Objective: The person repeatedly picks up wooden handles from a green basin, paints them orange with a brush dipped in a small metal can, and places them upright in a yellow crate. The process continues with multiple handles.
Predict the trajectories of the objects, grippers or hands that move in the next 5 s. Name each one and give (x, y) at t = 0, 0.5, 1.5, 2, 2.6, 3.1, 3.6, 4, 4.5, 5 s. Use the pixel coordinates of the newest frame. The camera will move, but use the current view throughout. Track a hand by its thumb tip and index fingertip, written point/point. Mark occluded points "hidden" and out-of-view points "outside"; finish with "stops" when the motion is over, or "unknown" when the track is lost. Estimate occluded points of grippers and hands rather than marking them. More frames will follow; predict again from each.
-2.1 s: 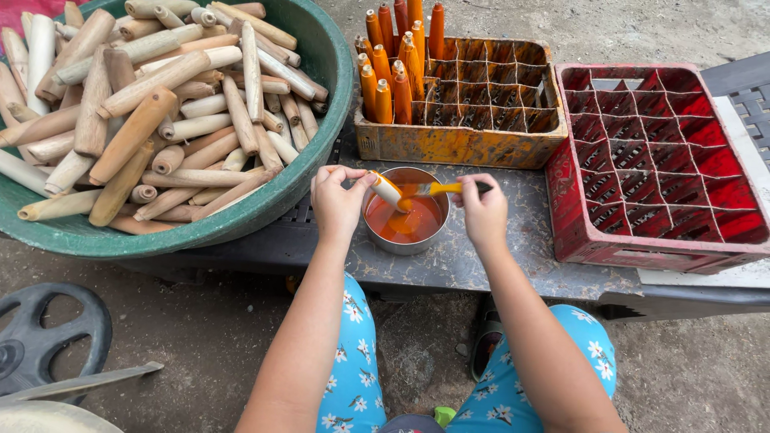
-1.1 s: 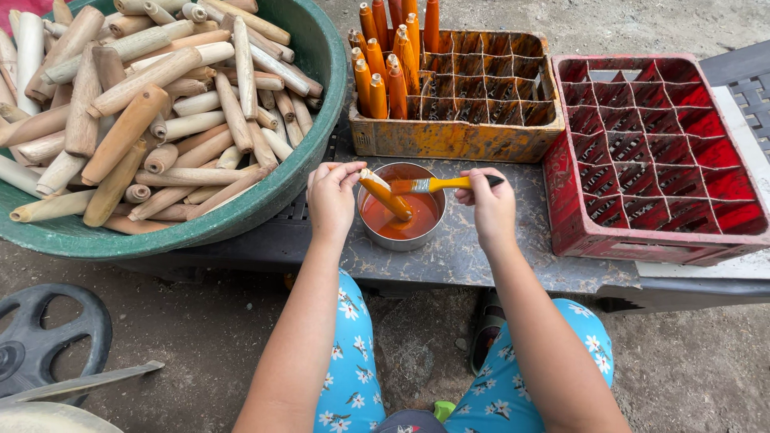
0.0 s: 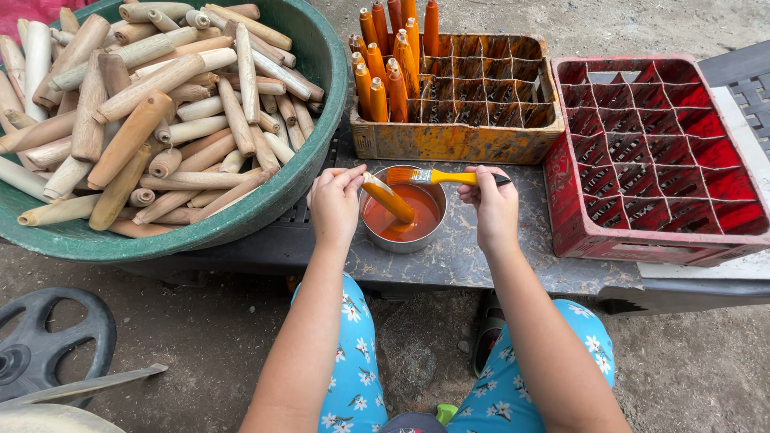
yellow paintbrush: (448, 177) (443, 182) (438, 198) (445, 182) (455, 179) (449, 183) (442, 200) (429, 202) (439, 190) (425, 195)
left hand: (362, 177)/(364, 167) (367, 178)/(366, 173) (367, 180)/(366, 175) (362, 179)/(363, 170) (364, 177)/(363, 163) (371, 177)/(370, 163) (365, 176)/(363, 164) (362, 178)/(362, 167) (356, 179)/(357, 169) (381, 172)/(379, 164)
right hand: (483, 169)/(469, 171) (477, 173)/(466, 175) (454, 189)/(451, 192) (465, 174)/(460, 175) (493, 169)/(481, 171) (483, 171)/(472, 175) (459, 190)/(454, 194) (441, 195)/(442, 197) (464, 176)/(455, 180) (430, 202)/(433, 194)

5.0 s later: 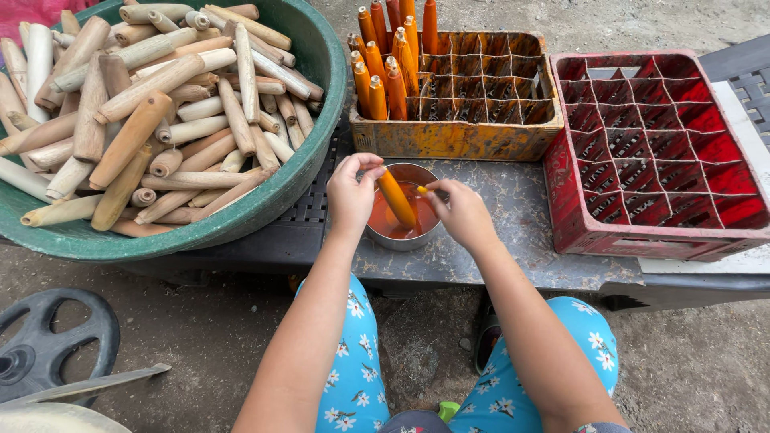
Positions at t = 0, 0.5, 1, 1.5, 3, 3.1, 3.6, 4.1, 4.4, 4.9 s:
yellow paintbrush: (423, 191) (453, 169) (457, 170) (437, 177) (447, 176) (449, 174) (451, 172) (454, 169) (456, 171) (438, 191)
wooden handle: (396, 197) (380, 199) (393, 190) (391, 197) (395, 196) (395, 196) (392, 192) (397, 197) (399, 197) (388, 198)
left hand: (378, 169)/(377, 161) (370, 168)/(356, 173) (377, 166)/(361, 172) (363, 168)/(357, 161) (377, 174)/(367, 154) (378, 175)/(368, 154) (378, 178)/(369, 161) (375, 173)/(374, 163) (375, 172)/(377, 162) (360, 171)/(356, 159)
right hand: (428, 198)/(431, 190) (494, 163)/(478, 165) (499, 161)/(482, 163) (475, 167)/(460, 170) (484, 165)/(476, 168) (491, 165)/(481, 168) (488, 166)/(480, 167) (497, 162)/(485, 165) (496, 161)/(485, 165) (463, 174)/(456, 181)

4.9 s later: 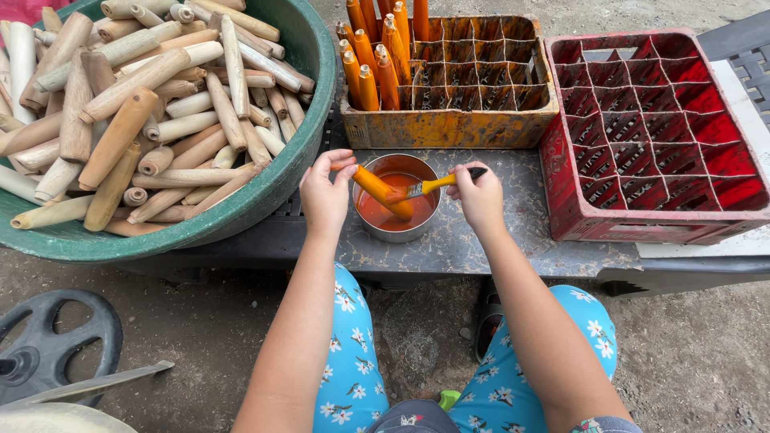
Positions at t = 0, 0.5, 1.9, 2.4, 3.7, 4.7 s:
wooden handle: (383, 192) (369, 196) (389, 202) (411, 141) (431, 62) (434, 49)
left hand: (354, 166)/(349, 154) (330, 177)/(321, 164) (353, 179)/(314, 125) (395, 113)/(370, 21) outside (420, 23)/outside
right hand: (459, 166)/(453, 173) (437, 184)/(443, 185) (460, 171)/(455, 177) (447, 178)/(449, 180) (441, 183)/(442, 182) (436, 174)/(440, 173)

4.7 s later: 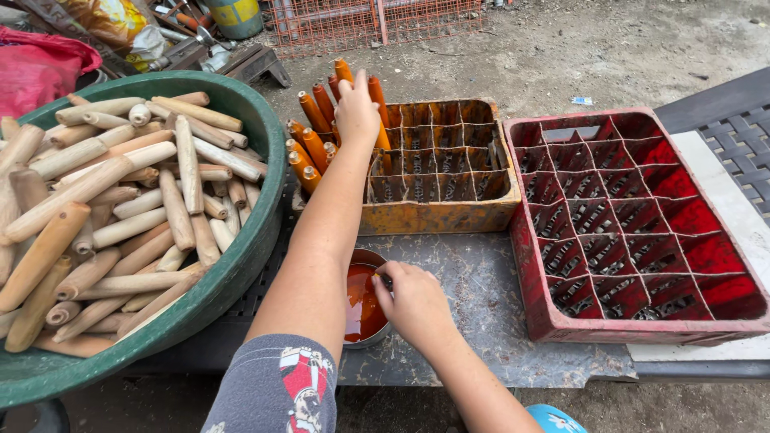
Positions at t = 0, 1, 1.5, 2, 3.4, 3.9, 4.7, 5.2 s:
yellow paintbrush: (383, 280) (367, 286) (371, 281) (372, 281) (368, 286) (391, 255) (375, 273) (382, 265)
wooden handle: (129, 227) hidden hidden (150, 195) (336, 273) (327, 284) (310, 288) (315, 288)
left hand: (372, 106)/(360, 70) (165, 215)/(165, 212) (163, 224)/(152, 214) (146, 254)/(135, 218) (346, 263)/(339, 239) (314, 255)/(309, 236) (292, 258)/(286, 245) (303, 262)/(300, 254)
right hand: (376, 278)/(382, 274) (374, 284)/(382, 277) (377, 280)/(383, 273) (380, 280)/(387, 272) (373, 294)/(376, 283) (434, 247)/(420, 247) (383, 273)/(388, 265) (406, 253)/(402, 253)

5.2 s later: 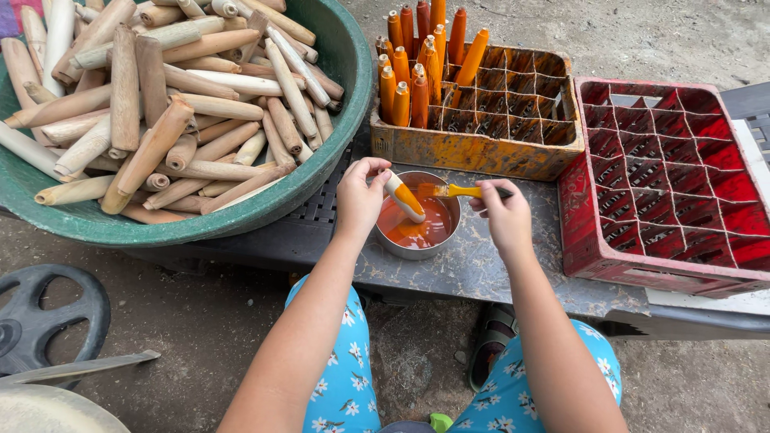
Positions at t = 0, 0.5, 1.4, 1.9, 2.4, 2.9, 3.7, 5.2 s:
yellow paintbrush: (457, 190) (448, 212) (443, 202) (452, 188) (456, 197) (455, 203) (468, 182) (443, 211)
right hand: (486, 181)/(477, 183) (465, 204)/(463, 208) (455, 202)/(457, 202) (493, 184)/(478, 186) (484, 188)/(475, 193) (479, 194)/(475, 198) (512, 180)/(495, 182) (456, 204)/(459, 209)

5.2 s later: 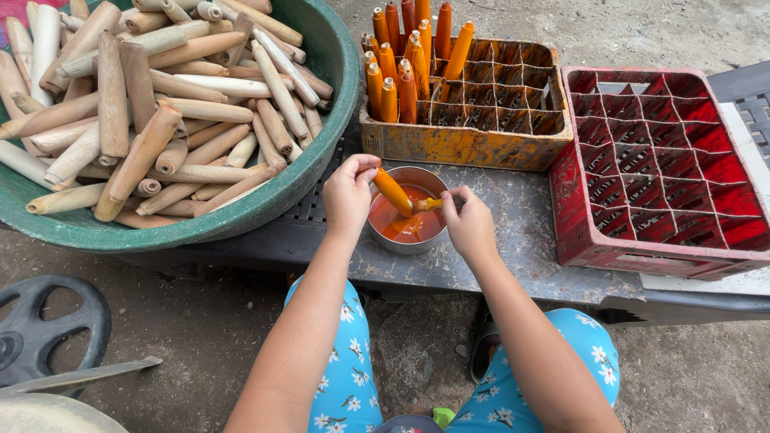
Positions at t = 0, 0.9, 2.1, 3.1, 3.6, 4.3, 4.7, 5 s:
yellow paintbrush: (432, 203) (435, 198) (435, 205) (442, 198) (446, 187) (446, 208) (454, 185) (443, 197)
left hand: (373, 168)/(376, 159) (367, 169)/(375, 155) (374, 171)/(370, 145) (369, 168)/(365, 144) (373, 172)/(370, 144) (372, 174)/(363, 130) stops
right hand: (445, 196)/(448, 200) (437, 199)/(442, 195) (445, 199)/(451, 201) (458, 187)/(454, 191) (475, 178)/(465, 180) (459, 196)/(463, 202) (489, 173)/(477, 178) (463, 185)/(456, 190)

